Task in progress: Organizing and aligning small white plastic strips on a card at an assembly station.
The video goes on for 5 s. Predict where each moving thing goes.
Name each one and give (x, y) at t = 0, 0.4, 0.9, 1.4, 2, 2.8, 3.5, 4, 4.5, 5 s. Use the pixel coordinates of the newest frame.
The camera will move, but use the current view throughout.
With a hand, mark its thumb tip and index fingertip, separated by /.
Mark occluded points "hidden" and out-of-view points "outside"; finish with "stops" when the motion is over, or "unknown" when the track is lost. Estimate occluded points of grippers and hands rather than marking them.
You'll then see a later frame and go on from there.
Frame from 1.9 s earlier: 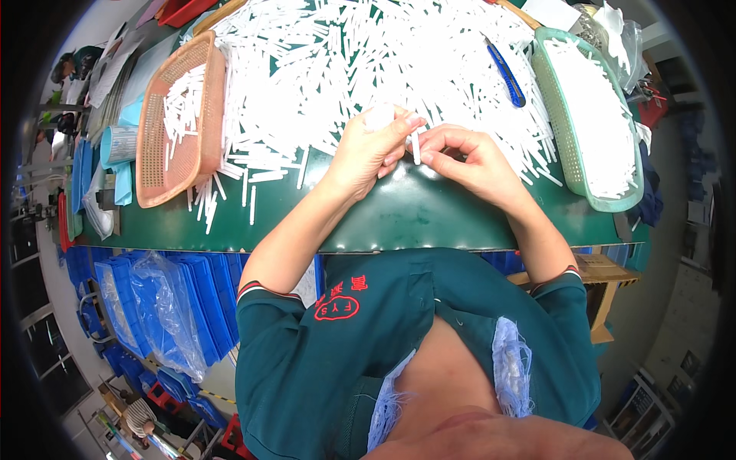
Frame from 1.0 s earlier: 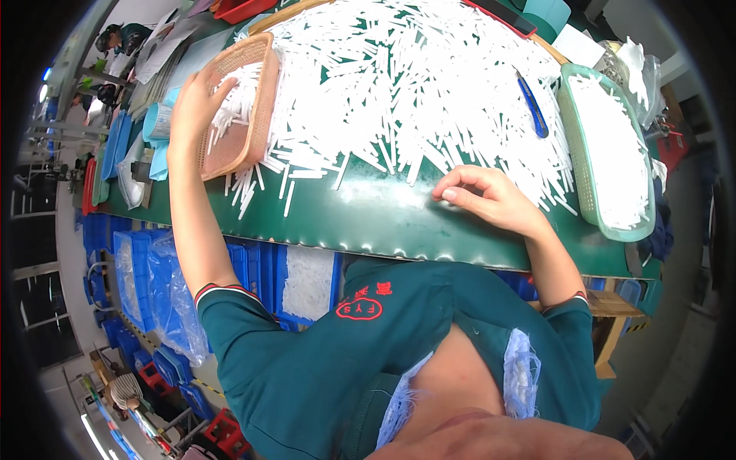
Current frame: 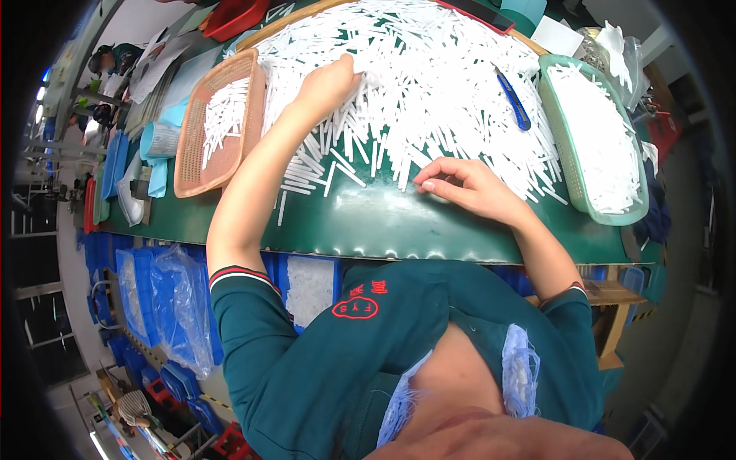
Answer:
bunch of white plastic strips: (354, 83) (428, 152) (441, 119) (438, 159) (434, 184) (435, 172) (441, 176) stops
left hand: (360, 79)/(345, 75) (448, 119)/(452, 133) (460, 103)/(465, 111) (456, 154)/(464, 161) (450, 167)/(459, 168) (387, 118)/(471, 157) (394, 119)/(474, 163) stops
right hand: (429, 187)/(420, 182) (444, 161)/(468, 93) (440, 166)/(466, 89) (436, 192)/(438, 119) (430, 210)/(423, 141) (472, 158)/(470, 121) (445, 191)/(448, 116) (449, 185)/(442, 140) (505, 126)/(501, 119) (584, 112)/(555, 84)

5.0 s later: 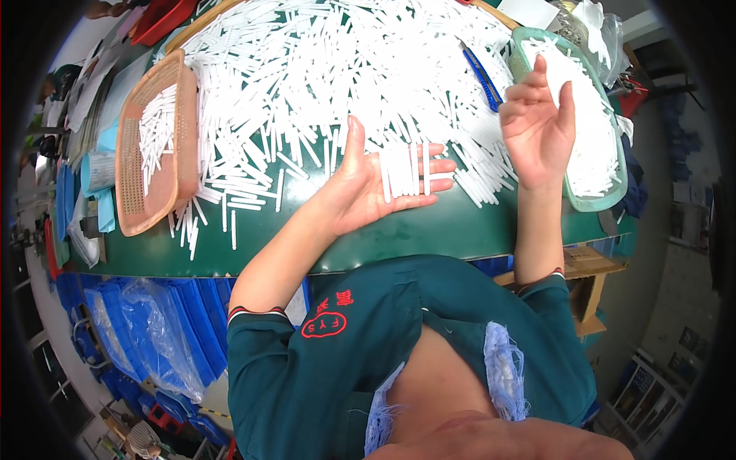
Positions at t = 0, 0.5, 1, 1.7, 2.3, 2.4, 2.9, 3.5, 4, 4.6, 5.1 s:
bunch of white plastic strips: (407, 173) (406, 170) (394, 159) (394, 158) (377, 142) (376, 142) (383, 144) (382, 152) (382, 154) (392, 151) (388, 146)
right hand: (570, 98)/(537, 64) (401, 202)/(395, 134) (405, 192)/(401, 122) (408, 203)/(387, 138) (401, 244)/(381, 181) (400, 247)/(377, 187) (406, 230)/(390, 173) (421, 169)/(421, 122) (434, 147)/(433, 123) (404, 197)/(392, 149) (413, 171)/(411, 139)

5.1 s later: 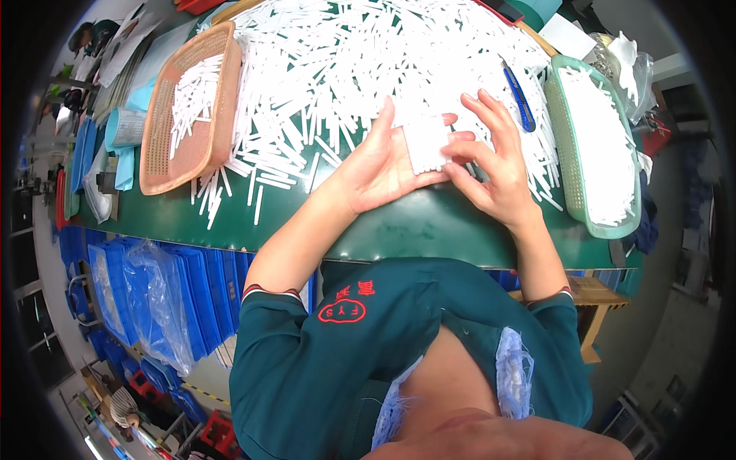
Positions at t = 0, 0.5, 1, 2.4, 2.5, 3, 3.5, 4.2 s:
bunch of white plastic strips: (427, 145) (432, 162) (411, 141) (398, 132) (398, 131) (400, 132) (417, 161) (393, 131)
left hand: (383, 97)/(454, 120) (438, 139)/(457, 141) (432, 129)/(441, 146) (426, 123)/(434, 139) (424, 121)/(432, 138) (426, 123)/(437, 134) (440, 160)/(449, 154) (419, 117)/(432, 108)
right hand: (446, 173)/(450, 142) (439, 185)/(437, 123) (443, 181)/(452, 119) (424, 217)/(419, 228) (430, 193)/(416, 197) (440, 167)/(423, 169) (439, 169)/(421, 172) (437, 165)/(419, 164)

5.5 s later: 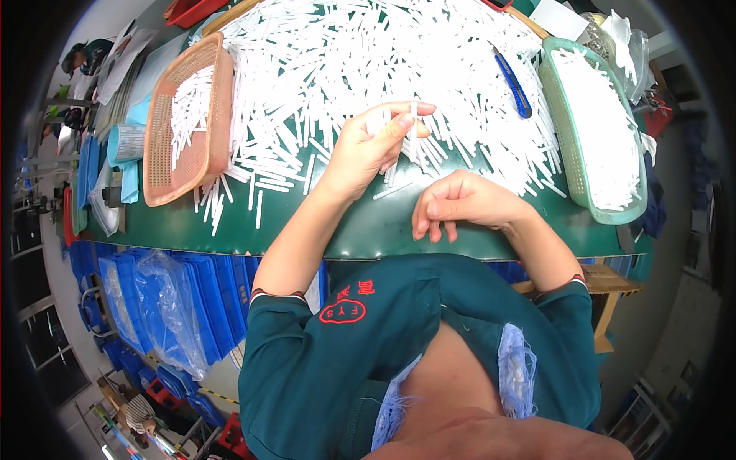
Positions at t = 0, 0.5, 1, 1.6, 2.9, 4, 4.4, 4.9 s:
bunch of white plastic strips: (383, 125) (380, 122) (362, 118) (191, 90) hidden hidden hidden hidden
bunch of white plastic strips: hidden hidden hidden hidden (342, 4) (447, 113) (454, 119) (436, 140)
left hand: (410, 116)/(424, 111) (405, 111)/(421, 107) (384, 104)/(400, 101) (216, 68)/(203, 66) (348, 4)/(336, 8) (469, 107)/(472, 119) (469, 103)/(470, 111) (456, 112)/(460, 117)
right hand: (425, 218)/(415, 228) (424, 174)/(415, 189) (426, 167)/(409, 176) (427, 166)/(409, 178) (439, 126)/(421, 130) (428, 162)/(469, 72) (437, 150)/(458, 73) (432, 165)/(450, 83)

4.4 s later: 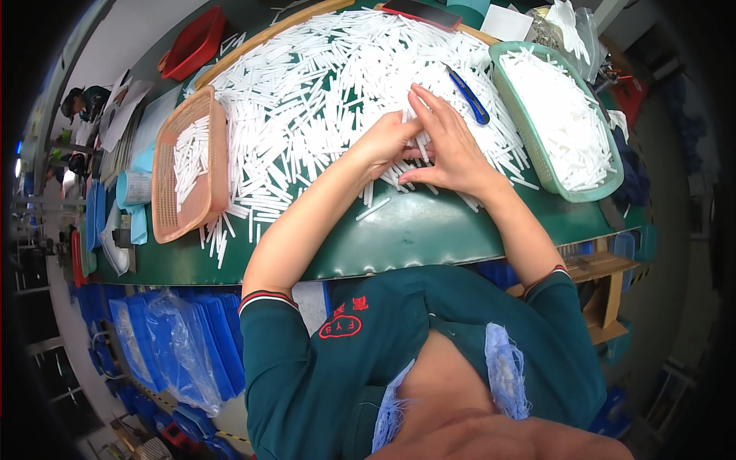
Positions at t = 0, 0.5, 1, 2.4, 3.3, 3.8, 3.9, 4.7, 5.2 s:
bunch of white plastic strips: (419, 138) (405, 160) (397, 171) (404, 182) (398, 176) (397, 177) (397, 177) (395, 171) (402, 175)
left hand: (429, 121)/(435, 129) (418, 132)/(425, 136) (404, 155)/(420, 158) (415, 183)/(428, 164) (414, 177)/(429, 163) (413, 170)/(428, 161) (414, 171)/(429, 163) (333, 131)/(422, 141) (342, 131)/(429, 152)
right hand: (408, 169)/(412, 96) (405, 183)/(405, 107) (404, 205)/(397, 121) (416, 174)/(411, 162) (565, 95)/(525, 65) (418, 185)/(402, 142) (416, 190)/(399, 150) (412, 199)/(403, 125) (407, 206)/(393, 140)

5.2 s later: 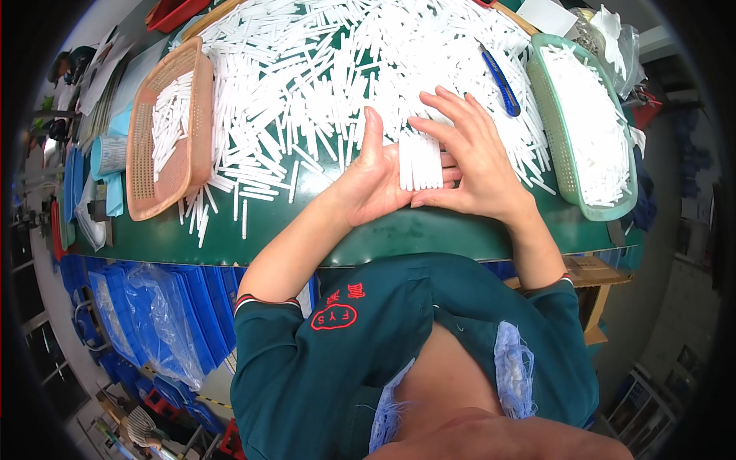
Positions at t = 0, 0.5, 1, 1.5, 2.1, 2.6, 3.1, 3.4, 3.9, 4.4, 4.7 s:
bunch of white plastic strips: (421, 162) (426, 165) (426, 163) (427, 161) (408, 141) (420, 148) (426, 164) (422, 157) (413, 148) stops
left hand: (356, 101)/(451, 137) (362, 104)/(454, 143) (360, 104)/(452, 142) (358, 102)/(454, 138) (341, 100)/(433, 115) (361, 95)/(444, 128) (372, 103)/(445, 141) (365, 98)/(447, 133) (348, 92)/(434, 120) (350, 91)/(437, 122) (341, 88)/(436, 119)
right hand: (421, 196)/(418, 120) (419, 179)/(424, 113) (424, 193)/(421, 128) (424, 193)/(425, 122) (447, 155)/(452, 142) (619, 123)/(591, 75) (417, 200)/(414, 124) (424, 194)/(426, 110) (436, 190)/(421, 133) unknown

